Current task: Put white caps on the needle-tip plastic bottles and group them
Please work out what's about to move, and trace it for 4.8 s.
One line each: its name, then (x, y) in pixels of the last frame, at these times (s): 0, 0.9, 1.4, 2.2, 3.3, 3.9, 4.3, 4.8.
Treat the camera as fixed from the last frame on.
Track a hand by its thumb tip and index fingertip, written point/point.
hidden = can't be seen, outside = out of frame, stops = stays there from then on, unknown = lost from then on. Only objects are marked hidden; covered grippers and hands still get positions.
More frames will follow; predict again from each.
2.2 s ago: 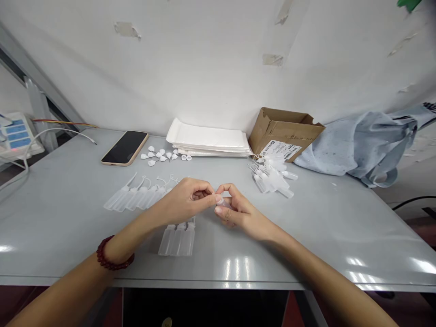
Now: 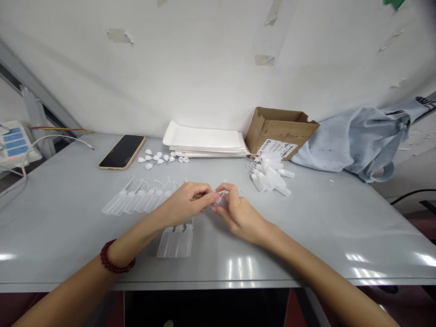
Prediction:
translucent plastic bottle: (223, 202) (254, 174) (278, 160) hidden hidden hidden hidden hidden
translucent plastic bottle: (185, 243) (185, 243) (185, 243) (185, 243) (196, 230) (227, 197) stops
white needle-tip cap: (217, 197) (246, 170) (273, 154) hidden hidden hidden hidden hidden
white needle-tip cap: hidden (148, 166) (149, 166) (150, 168) (178, 164) (206, 179) (209, 178) (217, 184)
left hand: (220, 194)/(207, 210) (191, 167)/(191, 174) (151, 160)/(151, 159) (154, 171)/(156, 173) (182, 165)/(179, 164) (208, 179)/(216, 168) (213, 178)/(217, 176) (221, 185)/(221, 182)
right hand: (215, 208)/(215, 194) (242, 172)/(245, 172) (272, 156)/(274, 155) (232, 190)/(226, 184) (191, 251)/(192, 217) (227, 210)/(222, 185) stops

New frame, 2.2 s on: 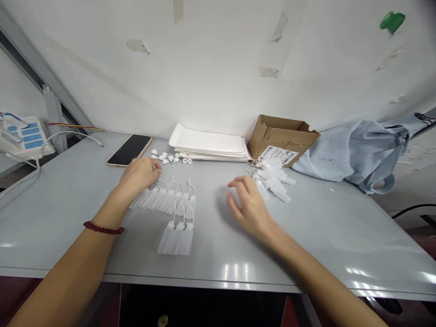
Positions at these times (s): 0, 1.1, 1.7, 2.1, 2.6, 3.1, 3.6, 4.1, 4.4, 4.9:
translucent plastic bottle: (186, 241) (197, 229) (228, 199) (229, 198) (228, 197) (228, 196) (228, 196) (227, 197) (229, 200) (230, 206)
white needle-tip cap: (155, 167) (183, 164) (210, 178) (212, 178) (219, 185) (222, 189) (221, 190) (221, 190) (223, 193) (220, 198)
left hand: (158, 170)/(160, 172) (186, 166)/(183, 164) (211, 180)/(219, 169) (216, 179)/(219, 177) (223, 186)/(223, 183) (225, 188)/(224, 187) (224, 192)/(224, 192) (223, 189)/(222, 190) (224, 194)/(223, 199) (221, 199)/(226, 200)
right hand: (232, 193)/(228, 187) (190, 249)/(193, 216) (227, 212)/(223, 187) (229, 209)/(224, 186) (229, 211)/(224, 188) (230, 208)/(223, 187) (228, 206)/(223, 185) (223, 196)/(216, 196) (224, 201)/(221, 201) (223, 198)/(225, 203)

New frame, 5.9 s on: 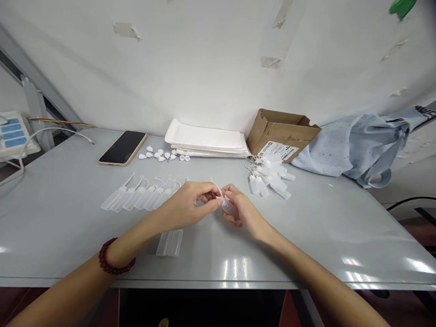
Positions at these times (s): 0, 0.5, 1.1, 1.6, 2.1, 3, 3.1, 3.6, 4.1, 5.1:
translucent plastic bottle: (230, 207) (231, 213) (224, 193) (227, 194) (234, 186) hidden hidden hidden hidden hidden
translucent plastic bottle: (175, 243) (175, 243) (175, 243) (175, 243) (175, 243) (175, 243) (175, 243) (175, 243) (178, 242) (226, 192)
white needle-tip cap: (221, 200) (222, 207) (214, 190) (217, 190) (224, 182) hidden hidden hidden hidden hidden
white needle-tip cap: hidden hidden hidden hidden hidden hidden hidden (158, 155) (158, 162) (188, 172)
left hand: (222, 202)/(224, 205) (225, 208)/(226, 213) (218, 189)/(215, 196) (220, 190)/(216, 201) (212, 183)/(211, 187) (157, 159)/(160, 154) (159, 160)/(163, 156) (160, 160)/(162, 156) (159, 164)/(159, 165) (190, 176)/(188, 168)
right hand: (225, 191)/(225, 202) (223, 190)/(224, 211) (223, 198)/(220, 192) (224, 194)/(222, 200) (233, 185)/(231, 192) (234, 188)/(232, 185) (219, 201)/(216, 196) (170, 262)/(179, 221) (169, 262)/(179, 224) (221, 196)/(220, 180)

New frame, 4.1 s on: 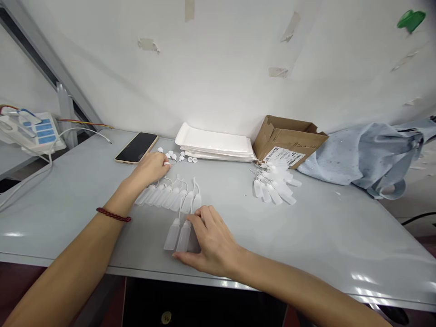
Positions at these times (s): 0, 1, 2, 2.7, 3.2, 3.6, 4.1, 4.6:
translucent plastic bottle: (183, 238) (231, 194) (227, 198) (229, 199) (229, 200) (228, 202) (228, 203) (230, 205)
white needle-tip cap: (167, 163) (195, 172) (218, 194) (220, 190) (222, 195) stops
left hand: (168, 164)/(167, 165) (197, 177)/(195, 169) (217, 195)/(222, 195) (221, 190)/(217, 185) (222, 194)/(220, 197) (221, 199)/(221, 197) (222, 194)/(219, 202) (222, 197)/(221, 202)
right hand: (174, 257)/(185, 222) (226, 197)/(225, 182) (222, 202)/(221, 190) (222, 201)/(225, 191) (221, 204)/(225, 194) (220, 202)/(226, 198) (219, 204)/(224, 196) (224, 197)/(229, 205)

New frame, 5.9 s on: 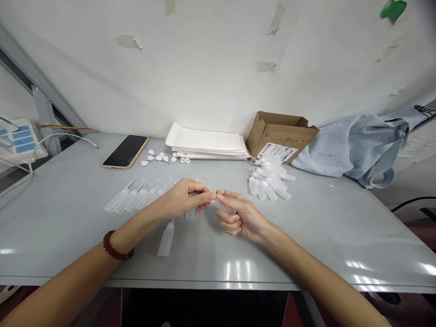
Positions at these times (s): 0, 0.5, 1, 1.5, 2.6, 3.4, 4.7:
translucent plastic bottle: (225, 206) (274, 174) hidden hidden hidden hidden hidden
translucent plastic bottle: (166, 241) (166, 241) (166, 241) (168, 240) (221, 197) (220, 198) (220, 202)
white needle-tip cap: (213, 198) (268, 168) hidden hidden hidden hidden hidden
white needle-tip cap: hidden hidden hidden (152, 163) (216, 185) (214, 189) (213, 195)
left hand: (218, 196)/(212, 207) (147, 161)/(151, 159) (149, 168)/(152, 165) (152, 170)/(156, 167) (217, 185)/(216, 179) (217, 188)/(216, 189) (214, 193)/(218, 193)
right hand: (217, 195)/(222, 202) (268, 171)/(273, 167) (232, 190)/(234, 188) (155, 265)/(174, 228) (213, 204)/(218, 187) (211, 204)/(218, 192) (215, 207)/(214, 195)

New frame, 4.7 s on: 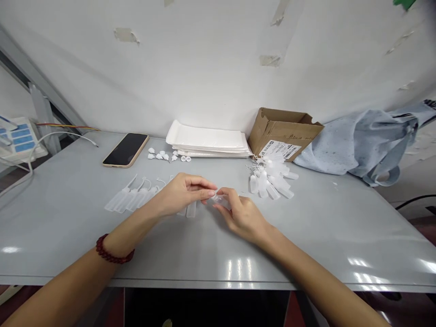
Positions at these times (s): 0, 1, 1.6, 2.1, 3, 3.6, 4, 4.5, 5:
translucent plastic bottle: (222, 201) (225, 203) (225, 199) (230, 206) (231, 207) (231, 210) (231, 208) (231, 210) (267, 177)
white needle-tip cap: (215, 194) (215, 194) (217, 195) (224, 203) (225, 204) (225, 207) (226, 205) (226, 207) (259, 175)
left hand: (216, 192)/(220, 192) (217, 194)/(217, 188) (220, 197)/(219, 192) (226, 206)/(230, 202) (227, 208)/(227, 208) (227, 211)/(227, 214) (227, 206)/(226, 211) (227, 209)/(226, 215) (202, 175)/(205, 175)
right hand: (217, 206)/(216, 194) (218, 205)/(229, 172) (217, 204)/(216, 191) (230, 189)/(223, 196) (228, 191)/(223, 199) (227, 189)/(226, 203) (228, 192)/(225, 200) (226, 190)/(225, 203) (260, 163)/(258, 168)

